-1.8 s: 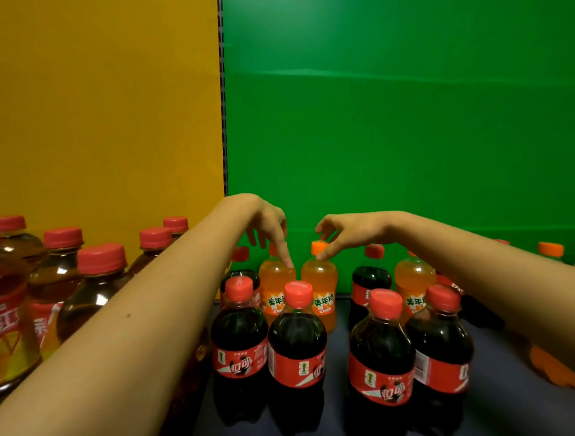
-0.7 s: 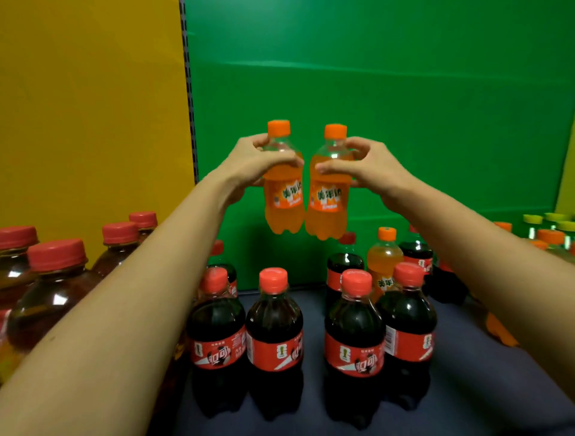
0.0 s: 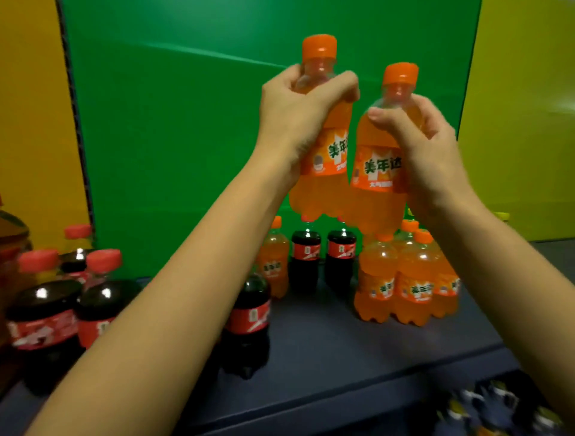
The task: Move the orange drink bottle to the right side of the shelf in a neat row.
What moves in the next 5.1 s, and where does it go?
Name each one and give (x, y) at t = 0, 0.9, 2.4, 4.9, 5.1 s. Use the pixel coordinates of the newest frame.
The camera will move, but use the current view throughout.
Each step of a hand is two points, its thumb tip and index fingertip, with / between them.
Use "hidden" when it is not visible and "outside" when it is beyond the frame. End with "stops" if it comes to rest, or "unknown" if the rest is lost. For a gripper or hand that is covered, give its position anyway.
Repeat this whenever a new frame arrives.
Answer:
orange soda bottle: (321, 130) (331, 295) (326, 295) stops
orange soda bottle: (385, 153) (383, 296) (371, 295) stops
small cola bottle: (306, 255) (306, 255) (310, 248) hidden (152, 275)
small cola bottle: (341, 255) (341, 255) (338, 245) hidden (201, 265)
left hand: (358, 90)/(342, 86) (355, 266)/(345, 258) (318, 244)/(308, 226) unknown
right hand: (368, 111)/(378, 96) (368, 277)/(394, 252) (344, 240)/(332, 227) unknown

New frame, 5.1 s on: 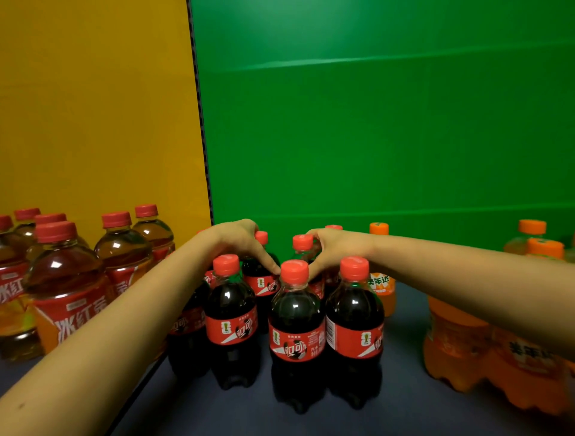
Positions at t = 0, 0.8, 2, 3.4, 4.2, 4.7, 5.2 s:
orange soda bottle: (539, 259) (539, 259) (539, 259) (544, 266) (507, 267) (525, 270) (512, 270)
orange soda bottle: outside outside outside outside (569, 279) (552, 271) (542, 267)
small cola bottle: (261, 280) (418, 271) hidden hidden hidden hidden hidden
left hand: (277, 271)/(260, 245) outside outside outside/(527, 261) (535, 285)/(504, 269) (536, 287)/(541, 281) (544, 272)/(503, 267)
right hand: (297, 283)/(294, 252) outside outside (567, 298)/(566, 278) (557, 305)/(565, 280) (543, 296)/(557, 276) (533, 291)/(546, 273)

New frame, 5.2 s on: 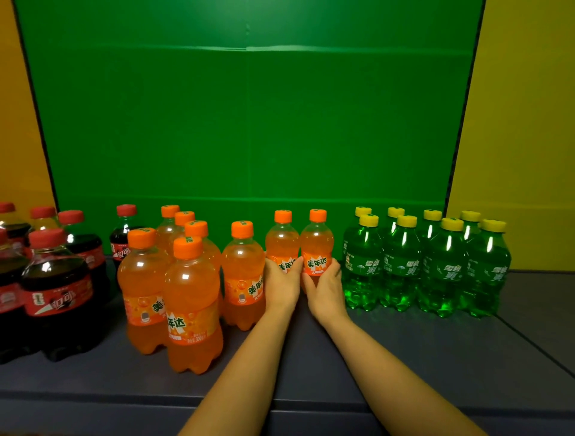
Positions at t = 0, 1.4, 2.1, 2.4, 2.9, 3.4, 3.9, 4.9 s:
orange soda bottle: (145, 291) (145, 291) (145, 291) (145, 291) (145, 291) (145, 291) (145, 291) (192, 285)
orange soda bottle: (192, 306) (196, 303) (261, 285) (272, 270) (282, 270) stops
orange soda bottle: (203, 271) (203, 271) (203, 271) (203, 271) (203, 271) (203, 271) (197, 276) (235, 267)
orange soda bottle: (243, 276) (252, 280) (321, 272) stops
left hand: (301, 256)/(278, 250) (215, 348)/(178, 301) (281, 323)/(253, 281) (292, 304)/(261, 274) (298, 299)/(282, 260) (273, 304)/(259, 277) (161, 315)/(105, 271) (199, 319)/(191, 281)
right hand: (303, 273)/(328, 258) (233, 313)/(251, 266) (298, 296)/(328, 267) (303, 294)/(331, 260) (307, 293)/(336, 258) (312, 286)/(342, 247) (181, 303)/(217, 255) (219, 287)/(249, 257)

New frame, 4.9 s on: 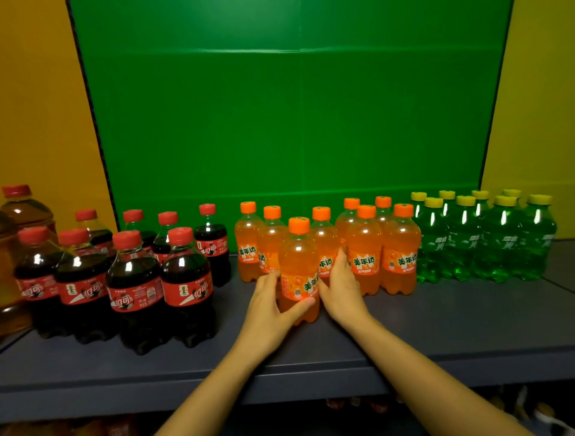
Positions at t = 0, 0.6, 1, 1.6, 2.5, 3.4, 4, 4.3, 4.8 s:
orange soda bottle: (299, 271) (295, 259) (290, 252) (291, 246) (292, 236) stops
orange soda bottle: (249, 242) (249, 242) (249, 242) (249, 242) (249, 242) (236, 234) (238, 229) (244, 214) (278, 199)
orange soda bottle: (272, 249) (272, 249) (272, 249) (272, 249) (272, 249) (247, 249) (245, 253) (258, 250) (327, 260)
orange soda bottle: (323, 253) (328, 251) (322, 246) (325, 244) (322, 232) stops
left hand: (314, 298)/(297, 267) (308, 281)/(290, 253) (301, 270)/(281, 247) (299, 262)/(278, 246) (278, 250)/(272, 245) (229, 229)/(235, 206) (230, 233)/(243, 215) (243, 215)/(246, 191) (294, 192)/(272, 165)
right hand: (309, 273)/(330, 244) (316, 267)/(341, 239) (309, 258)/(337, 235) (322, 270)/(333, 243) (291, 256)/(293, 237) (237, 245)/(249, 205) (223, 262)/(255, 223) (233, 259)/(265, 221) (310, 277)/(331, 234)

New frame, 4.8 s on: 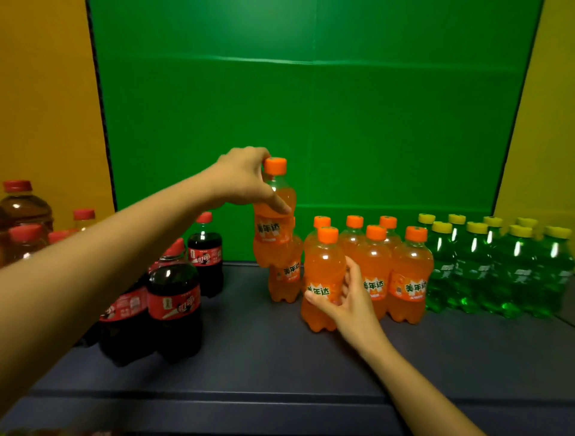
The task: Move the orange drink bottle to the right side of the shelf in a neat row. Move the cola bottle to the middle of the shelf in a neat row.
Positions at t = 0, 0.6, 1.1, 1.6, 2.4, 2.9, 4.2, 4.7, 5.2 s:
orange soda bottle: (275, 214) (292, 279) (289, 273) stops
small cola bottle: (165, 251) (165, 251) (165, 251) (165, 251) (165, 251) (165, 251) (165, 251) (168, 256) (184, 252)
small cola bottle: (205, 254) (205, 254) (205, 254) (205, 254) (205, 254) (205, 254) (205, 254) (211, 245) (236, 254)
left hand: (292, 208)/(273, 178) (308, 271)/(273, 230) (306, 289)/(276, 249) (337, 306)/(265, 247) (331, 300)/(266, 247) (298, 308)/(272, 273) (87, 227)/(93, 216) (157, 251)/(178, 224) (175, 256)/(187, 224)
right hand: (304, 297)/(330, 253) (316, 300)/(346, 265) (320, 287)/(349, 254) (396, 291)/(436, 266) (396, 288)/(420, 263) (373, 294)/(381, 270) (211, 254)/(222, 239) (195, 270)/(219, 242) (219, 274)/(249, 243)

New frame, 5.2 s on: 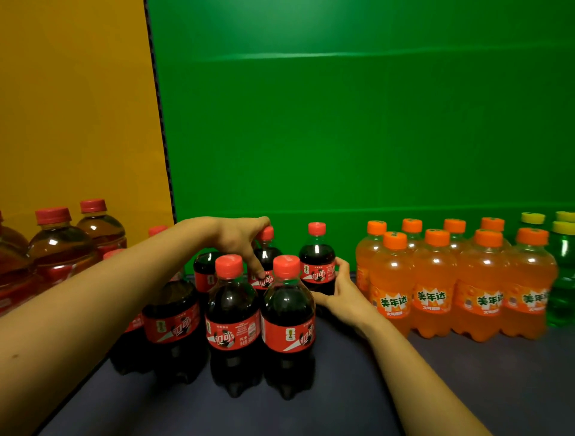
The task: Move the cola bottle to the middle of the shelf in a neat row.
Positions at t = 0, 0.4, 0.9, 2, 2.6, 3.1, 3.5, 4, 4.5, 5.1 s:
small cola bottle: (210, 272) (210, 272) (210, 272) (210, 272) (210, 272) (210, 272) (210, 272) (210, 272) (217, 276) (235, 271)
small cola bottle: (265, 269) (276, 265) (285, 263) stops
small cola bottle: (233, 326) (233, 326) (233, 326) (234, 326) (258, 308) (285, 291) (288, 291) (293, 288) stops
small cola bottle: (288, 328) (288, 328) (288, 328) (289, 324) (326, 293) (332, 290) stops
small cola bottle: (162, 252) (162, 252) (162, 252) (162, 252) (162, 252) (162, 252) (162, 252) (162, 252) (166, 266) (182, 265)
left hand: (262, 274)/(267, 238) (275, 262)/(275, 227) (277, 260)/(283, 229) (251, 313)/(227, 275) (278, 344)/(245, 303) (303, 321)/(271, 295) (306, 323)/(268, 283) (154, 264)/(147, 261) (173, 233)/(158, 221) (166, 267)/(173, 240)
right hand: (304, 292)/(327, 255) (302, 288)/(329, 252) (306, 283)/(332, 251) (273, 375)/(285, 303) (307, 325)/(334, 278) (314, 320)/(345, 281) (320, 318)/(352, 271) (245, 298)/(236, 274) (198, 296)/(230, 259) (215, 296)/(248, 268)

